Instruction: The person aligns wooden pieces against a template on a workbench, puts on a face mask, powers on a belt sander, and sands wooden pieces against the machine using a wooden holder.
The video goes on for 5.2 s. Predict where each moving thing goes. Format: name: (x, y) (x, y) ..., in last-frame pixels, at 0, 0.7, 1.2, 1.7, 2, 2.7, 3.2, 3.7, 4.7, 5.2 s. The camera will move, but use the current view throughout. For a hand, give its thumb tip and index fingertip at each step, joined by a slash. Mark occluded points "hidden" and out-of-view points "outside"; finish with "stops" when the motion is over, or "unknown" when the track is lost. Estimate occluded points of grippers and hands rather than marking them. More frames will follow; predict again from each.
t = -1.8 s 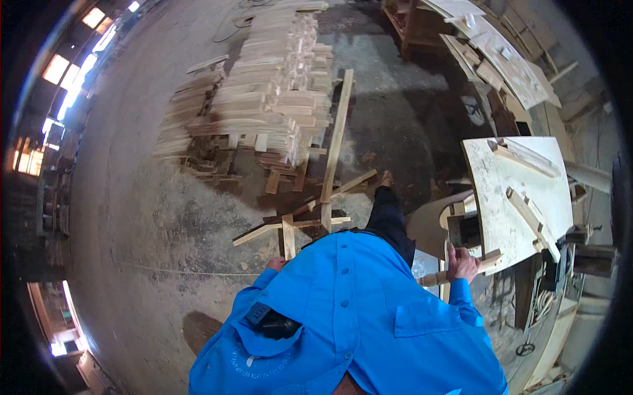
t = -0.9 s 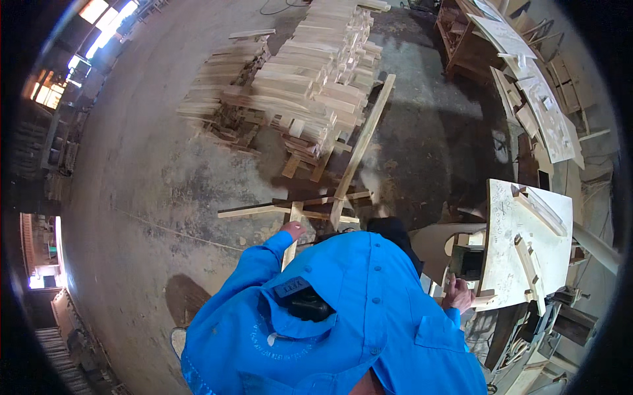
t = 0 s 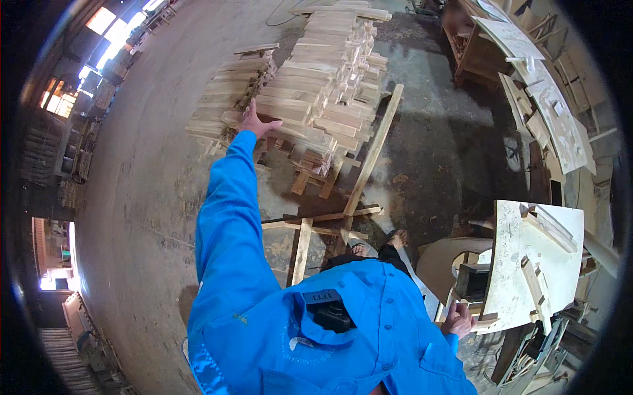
short pale wooden slat: (280, 113) (284, 112) (301, 115) (416, 239) (469, 270) (472, 304) (494, 273) (488, 259) (489, 250) (491, 249)
long curved brownish wooden template: (549, 233) (549, 233) (549, 233) (549, 233) (549, 233) (546, 236) (534, 251) (527, 258) (533, 253) (533, 254)
left hand: (281, 122)/(250, 97) (275, 119)/(266, 103) (288, 124)/(281, 115) (403, 235)/(405, 242) (453, 283)/(461, 271) (521, 219)/(525, 202) (505, 242)/(501, 243) (494, 249)/(493, 254) (491, 251)/(490, 247) (497, 252)/(496, 246)
right hand: (455, 302)/(456, 308) (457, 300)/(459, 306) (456, 308)/(457, 314) (451, 303)/(453, 308) (464, 300)/(465, 296) (468, 315)/(468, 305) (491, 280)/(494, 273) (486, 265)/(489, 264) (489, 260)/(492, 262) (489, 259)/(493, 261)

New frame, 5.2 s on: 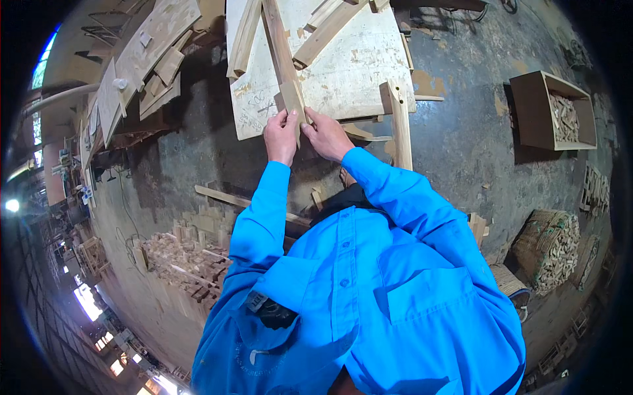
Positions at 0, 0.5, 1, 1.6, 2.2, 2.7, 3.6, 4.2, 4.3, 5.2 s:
short pale wooden slat: (295, 117) (297, 119) (315, 115) (313, 114) (317, 112) (306, 121) (300, 126) (290, 191) (281, 221) (237, 321)
long curved brownish wooden template: (280, 47) (279, 49) (280, 54) (282, 59) (285, 56) (283, 59) (275, 61) (284, 60) stops
left hand: (293, 111)/(290, 108) (293, 110)/(290, 108) (293, 113)/(286, 108) (301, 115)/(286, 106) (305, 113)/(290, 104) (301, 115)/(295, 112) (310, 115)/(295, 112) (294, 188)/(284, 188) (286, 218)/(277, 220) (253, 330)/(241, 325)
right hand: (303, 126)/(308, 108) (307, 139)/(312, 116) (325, 136)/(330, 118) (319, 134)/(324, 117) (323, 132)/(327, 115) (315, 141)/(318, 121) (311, 146)/(312, 125) (405, 142)/(408, 118) (397, 144)/(401, 115) (408, 140)/(405, 110)

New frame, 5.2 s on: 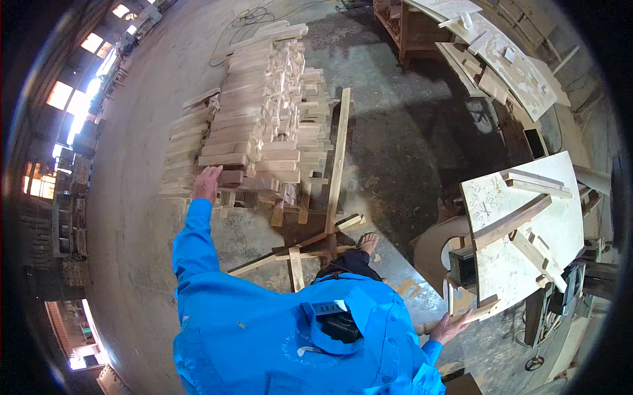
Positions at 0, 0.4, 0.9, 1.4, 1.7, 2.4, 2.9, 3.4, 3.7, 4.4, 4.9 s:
short pale wooden slat: (224, 160) (225, 173) hidden hidden hidden hidden hidden hidden hidden hidden hidden
long curved brownish wooden template: (513, 221) (513, 221) (513, 221) (513, 221) (513, 221) (524, 215) (543, 175) (541, 173) (547, 181) (551, 185) (551, 185)
left hand: (214, 181)/(220, 167) (217, 181)/(218, 167) (302, 183)/(304, 168) (377, 206)/(383, 195) (441, 196)/(447, 184) (489, 223)/(509, 207) (525, 178)/(530, 173) (512, 194)/(523, 173) (522, 196)/(534, 176) (521, 217)/(534, 207) (451, 337)/(425, 362)
right hand: (448, 313)/(472, 308) (451, 315)/(474, 307) (440, 313)/(465, 304) (436, 314)/(461, 307) (432, 315)/(458, 308) (434, 318)/(458, 324) (430, 321)/(456, 327) (429, 323)/(455, 327) (427, 323)/(452, 330) (433, 309)/(457, 316) (441, 301)/(462, 309)

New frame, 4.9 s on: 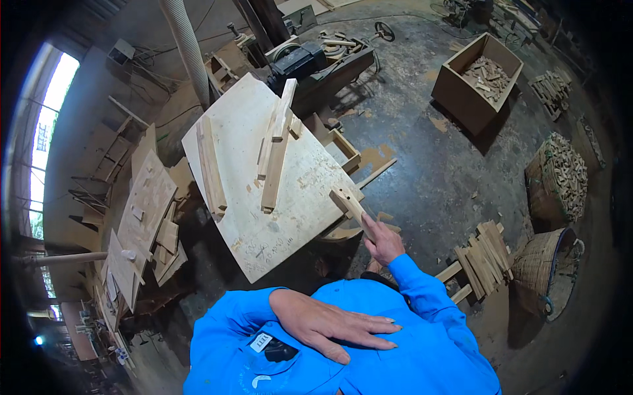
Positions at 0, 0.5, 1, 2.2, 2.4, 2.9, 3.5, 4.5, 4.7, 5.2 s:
light blue-grey face mask: hidden hidden hidden hidden hidden hidden (308, 225) (295, 240) (290, 241) (301, 235)
left hand: (341, 366)/(390, 346) outside (232, 368)/(264, 361) (285, 267)/(288, 256) (293, 268)/(296, 257) (293, 268)/(295, 256) (297, 227)/(309, 220) (287, 234)/(305, 229) (278, 235)/(297, 232) (274, 229)/(276, 222)
right hand: (367, 241)/(366, 213) (369, 241)/(367, 213) (375, 239)/(373, 211) (376, 294)/(376, 288) (372, 293)/(373, 287) (387, 311)/(384, 303) (313, 234)/(316, 200) (314, 257)/(310, 246) (306, 250)/(303, 244) (308, 231)/(309, 223)

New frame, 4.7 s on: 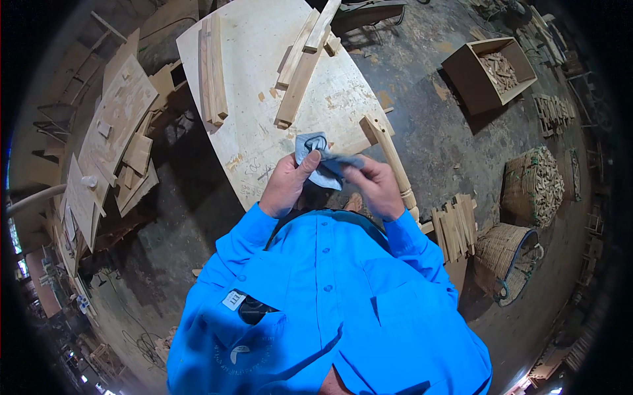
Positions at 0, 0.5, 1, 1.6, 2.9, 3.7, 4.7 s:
light blue-grey face mask: (323, 162) (342, 158) (320, 152) (311, 199) (321, 144) (335, 156) (399, 336)
left hand: (317, 152)/(330, 154) (307, 145)/(303, 138) (299, 141)/(306, 135) (318, 171)/(320, 168) (293, 146)/(297, 149) (269, 146)/(273, 147) outside
right hand: (342, 176)/(337, 168) (354, 153)/(353, 145) (351, 154)/(345, 153) (328, 189)/(325, 139) (375, 148)/(372, 140) (426, 145)/(415, 155) (552, 341)/(559, 342)

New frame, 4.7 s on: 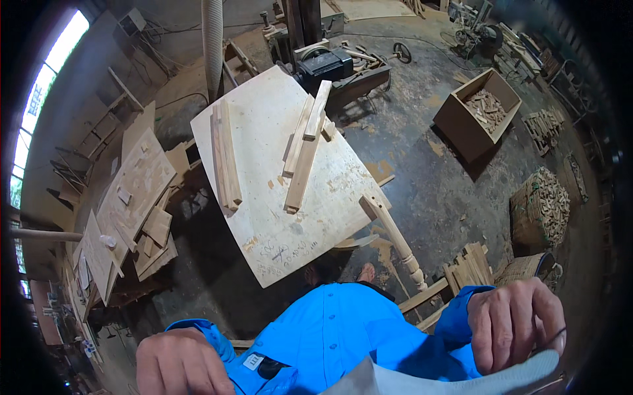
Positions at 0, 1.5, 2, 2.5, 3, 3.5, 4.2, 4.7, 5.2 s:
light blue-grey face mask: (405, 380) hidden outside outside stops

